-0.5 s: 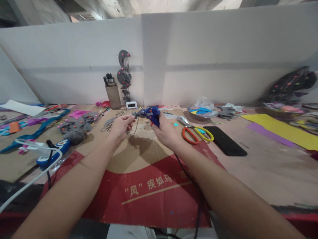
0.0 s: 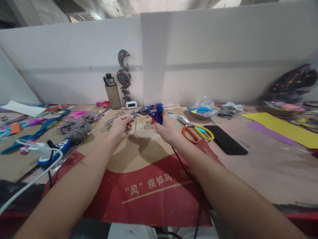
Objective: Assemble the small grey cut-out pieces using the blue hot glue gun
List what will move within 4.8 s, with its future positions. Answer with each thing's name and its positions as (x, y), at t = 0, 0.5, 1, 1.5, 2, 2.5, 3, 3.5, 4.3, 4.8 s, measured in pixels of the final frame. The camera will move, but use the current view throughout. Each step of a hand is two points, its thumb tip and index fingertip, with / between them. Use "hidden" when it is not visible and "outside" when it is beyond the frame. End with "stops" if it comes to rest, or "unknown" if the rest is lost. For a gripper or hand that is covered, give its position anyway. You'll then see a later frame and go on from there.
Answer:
blue hot glue gun: (156, 112) (164, 122) (171, 125) (171, 125) hidden hidden hidden hidden hidden hidden
small grey yarn-wrapped star: (134, 115) (136, 115) (147, 120) (148, 120) stops
left hand: (135, 116)/(133, 119) (138, 117)/(135, 118) (148, 122)/(145, 123) (149, 123)/(146, 125) (149, 122)/(147, 123) (149, 123)/(147, 121) (149, 124)/(146, 122) (150, 123)/(149, 122) stops
right hand: (156, 123)/(154, 117) (163, 125)/(168, 125) (145, 126)/(149, 120) (150, 122)/(150, 123) (152, 122)/(152, 119) (152, 121)/(152, 123) (152, 121)/(152, 125) (152, 122)/(151, 127) (151, 124)/(151, 127) (152, 123)/(153, 122)

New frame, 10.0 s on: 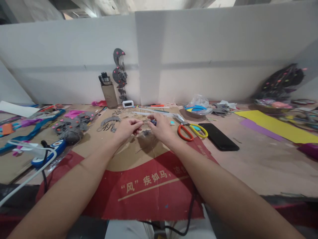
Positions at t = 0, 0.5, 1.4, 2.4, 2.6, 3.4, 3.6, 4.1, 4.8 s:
left hand: (144, 123)/(142, 126) (146, 124)/(143, 127) (144, 122)/(142, 125) (144, 123)/(143, 125) (139, 119)/(139, 120) (144, 122)/(141, 125) (146, 123)/(141, 127) (141, 116)/(141, 121) (145, 122)/(143, 123)
right hand: (148, 123)/(148, 119) (145, 123)/(143, 124) (148, 121)/(147, 123) (145, 124)/(145, 125) (144, 121)/(143, 123) (145, 122)/(144, 121) (144, 124)/(144, 119) (144, 116)/(144, 116) (146, 121)/(146, 123)

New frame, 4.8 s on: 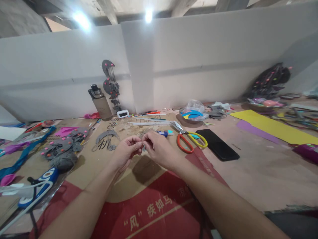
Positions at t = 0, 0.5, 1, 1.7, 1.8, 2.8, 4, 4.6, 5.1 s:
scissors with red and yellow handles: (186, 137) (186, 137) (186, 137) (186, 137) (186, 137) (186, 137) hidden (189, 130) (174, 140)
small grey yarn-wrapped star: (145, 149) (145, 149) (145, 149) (145, 148) (141, 145) (134, 136) (127, 129) (129, 131) (126, 130)
left hand: (144, 143)/(141, 143) (140, 140)/(138, 139) (141, 141)/(140, 140) (143, 151)/(143, 149) (142, 149)/(142, 149) (134, 138)/(132, 140) (127, 132)/(128, 133) (129, 133)/(128, 136) (123, 131)/(124, 133)
right hand: (145, 142)/(145, 144) (144, 138)/(140, 140) (151, 136)/(148, 138) (151, 147)/(151, 148) (151, 146)/(150, 149) (143, 146)/(142, 147) unknown

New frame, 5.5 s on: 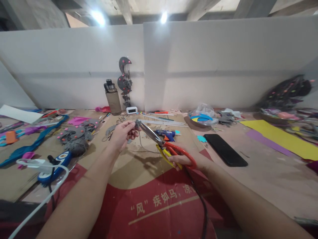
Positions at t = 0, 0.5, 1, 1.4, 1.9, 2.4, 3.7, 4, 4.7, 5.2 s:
scissors with red and yellow handles: (165, 147) (165, 147) (165, 147) (160, 147) (157, 147) (157, 146) (159, 143) (159, 143) (160, 142) (161, 160)
small grey yarn-wrapped star: (138, 124) (137, 124) (137, 124) (134, 124) (136, 123) (137, 123) (139, 123) (139, 123) (137, 124) (129, 119)
left hand: (136, 123)/(137, 126) (137, 123)/(137, 126) (138, 124)/(138, 127) (134, 124)/(133, 126) (136, 124)/(135, 125) (137, 125)/(137, 127) (140, 126)/(139, 129) (141, 126)/(139, 129) (138, 127)/(136, 128) (129, 122)/(127, 124)
right hand: (169, 158)/(164, 153) (168, 158)/(162, 154) (168, 158)/(161, 151) (164, 158)/(156, 143) (162, 157)/(156, 142) (162, 155)/(159, 138) (164, 152)/(161, 136) (165, 152)/(161, 137) (166, 152)/(162, 137) (169, 165)/(162, 160)

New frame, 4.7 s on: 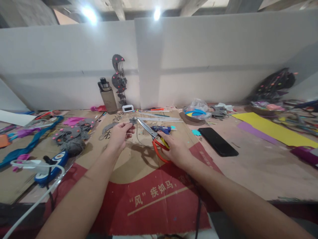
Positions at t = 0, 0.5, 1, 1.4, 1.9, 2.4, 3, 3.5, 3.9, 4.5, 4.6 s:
blue hot glue gun: (163, 130) (163, 130) (163, 130) (163, 130) (163, 130) (165, 128) (158, 123) stops
scissors with red and yellow handles: (156, 138) (158, 155) (158, 171) stops
small grey yarn-wrapped star: (133, 121) (124, 116) (120, 116) (144, 124) (144, 126) (140, 126) (136, 127) stops
left hand: (134, 124)/(132, 125) (125, 120)/(122, 121) (121, 119)/(119, 119) (143, 127)/(141, 130) (144, 128)/(141, 130) (140, 127)/(137, 129) (137, 129)/(134, 130) stops
right hand: (162, 147)/(157, 133) (165, 159)/(158, 154) (175, 178)/(162, 171) (155, 124)/(153, 124) (165, 120)/(164, 126) (164, 133)/(167, 134) (157, 134)/(155, 130) stops

